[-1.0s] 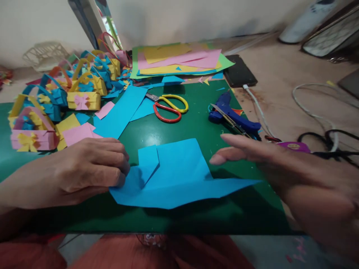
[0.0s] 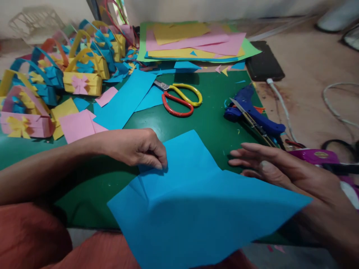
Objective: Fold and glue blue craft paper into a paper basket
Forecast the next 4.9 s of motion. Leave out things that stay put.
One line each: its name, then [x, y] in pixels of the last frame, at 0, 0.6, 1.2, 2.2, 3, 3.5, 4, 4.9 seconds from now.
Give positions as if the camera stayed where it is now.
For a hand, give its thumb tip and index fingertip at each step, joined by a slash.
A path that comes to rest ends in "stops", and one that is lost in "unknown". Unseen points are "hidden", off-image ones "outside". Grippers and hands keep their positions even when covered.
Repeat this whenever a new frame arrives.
large creased blue craft paper sheet: [194, 205] [191, 216] [185, 219] [175, 219] [161, 219] [183, 214] [186, 212] [181, 216]
left hand: [161, 168]/[166, 174] [166, 178]/[172, 181] [164, 179]/[173, 181] [164, 186]/[179, 182] [170, 179]/[183, 176] [171, 170]/[181, 171] [172, 168]/[173, 161] [170, 173]/[189, 182]
right hand: [251, 160]/[238, 146] [238, 191]/[221, 187] [259, 232]/[223, 208] [209, 180]/[219, 191] [201, 188]/[211, 192] [209, 167]/[218, 168] [204, 176]/[204, 165] [195, 168]/[197, 168]

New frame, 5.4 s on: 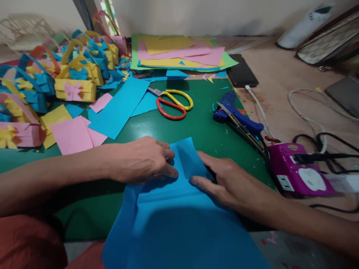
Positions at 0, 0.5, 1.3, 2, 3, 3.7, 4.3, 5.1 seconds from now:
large creased blue craft paper sheet: [179, 213] [177, 211] [176, 210] [192, 212] [183, 215] [180, 212] [180, 212] [178, 208]
right hand: [191, 176]/[183, 167] [189, 175]/[180, 155] [184, 169]/[185, 170] [198, 183]/[189, 159] [199, 197]/[220, 203] [188, 171]/[181, 172] [185, 169]/[192, 175] [174, 160]/[184, 168]

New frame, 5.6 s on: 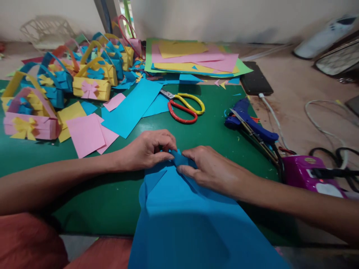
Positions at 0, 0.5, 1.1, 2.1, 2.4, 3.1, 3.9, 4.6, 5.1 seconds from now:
large creased blue craft paper sheet: [188, 217] [187, 218] [188, 219] [199, 211] [199, 213] [199, 215] [186, 217] stops
left hand: [173, 155]/[174, 155] [173, 155]/[165, 159] [170, 158]/[173, 162] [168, 164]/[186, 165] [169, 168]/[192, 171] [173, 170]/[196, 175] [171, 153]/[185, 148] [172, 154]/[175, 160] [172, 154]/[176, 158]
right hand: [180, 167]/[190, 170] [188, 187]/[208, 193] [192, 180]/[207, 192] [210, 178]/[205, 176] [203, 179]/[199, 176] [204, 170]/[203, 172] [192, 184]/[181, 179] [193, 169]/[190, 162] [190, 164]/[197, 166]

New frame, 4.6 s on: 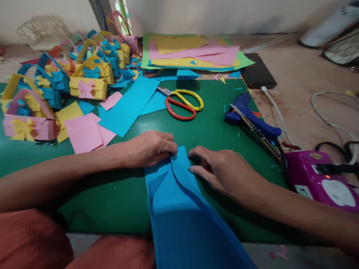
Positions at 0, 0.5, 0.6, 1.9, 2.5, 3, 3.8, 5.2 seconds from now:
large creased blue craft paper sheet: [185, 213] [185, 214] [185, 214] [188, 218] [194, 216] [199, 220] [194, 210] [195, 211]
left hand: [170, 152]/[173, 158] [169, 152]/[174, 156] [169, 151]/[174, 156] [175, 158]/[171, 157] [172, 153]/[176, 152] [173, 154]/[172, 156] [169, 143]/[172, 147] [175, 147]/[182, 141]
right hand: [192, 166]/[189, 159] [188, 161]/[196, 164] [185, 161]/[197, 171] [172, 183]/[174, 159] [194, 170]/[186, 169] [190, 170]/[197, 175] [189, 162]/[186, 157] [191, 167]/[203, 183]

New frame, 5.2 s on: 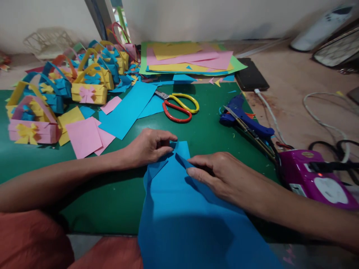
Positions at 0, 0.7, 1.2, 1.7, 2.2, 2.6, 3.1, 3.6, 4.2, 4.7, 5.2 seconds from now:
large creased blue craft paper sheet: [191, 209] [194, 212] [194, 208] [193, 204] [193, 205] [195, 209] [180, 212] [168, 225] [158, 222] [177, 225] [179, 224]
left hand: [172, 148]/[178, 143] [172, 154]/[181, 154] [166, 154]/[172, 158] [162, 154]/[167, 164] [158, 159]/[174, 161] [159, 158]/[176, 158] [175, 156]/[172, 161] [182, 179]/[181, 175] [175, 171]/[171, 178] [177, 164]/[181, 171] [181, 168]/[185, 174]
right hand: [187, 167]/[198, 182] [194, 167]/[205, 177] [188, 167]/[201, 170] [184, 166]/[195, 169] [183, 165]/[196, 168] [187, 165]/[201, 167] [181, 168]/[207, 179] [200, 171]/[192, 181] [201, 180]/[196, 183] [198, 173]/[197, 178] [198, 173]/[203, 180]

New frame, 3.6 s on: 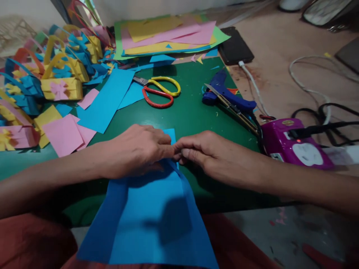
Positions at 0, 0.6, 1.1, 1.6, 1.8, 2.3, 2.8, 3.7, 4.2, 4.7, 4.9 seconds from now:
large creased blue craft paper sheet: [151, 205] [144, 205] [164, 205] [166, 204] [171, 203] [164, 202] [172, 188] [175, 187] [182, 181] [178, 182] [174, 183]
left hand: [165, 162]/[165, 159] [158, 155]/[155, 163] [162, 149]/[166, 156] [165, 153]/[171, 158] [170, 161]/[169, 164] [172, 177]/[162, 174] [179, 151]/[175, 154] [152, 124]/[162, 102] [156, 119]/[160, 108] [164, 141]/[162, 145] [158, 126]/[164, 117]
right hand: [181, 152]/[174, 163] [185, 161]/[181, 165] [182, 155]/[182, 160] [182, 154]/[186, 161] [182, 153]/[190, 160] [176, 150]/[181, 153] [193, 138]/[187, 141] [177, 141]/[176, 135] [195, 142]/[183, 129] [191, 148]/[177, 136] [186, 151]/[187, 156]

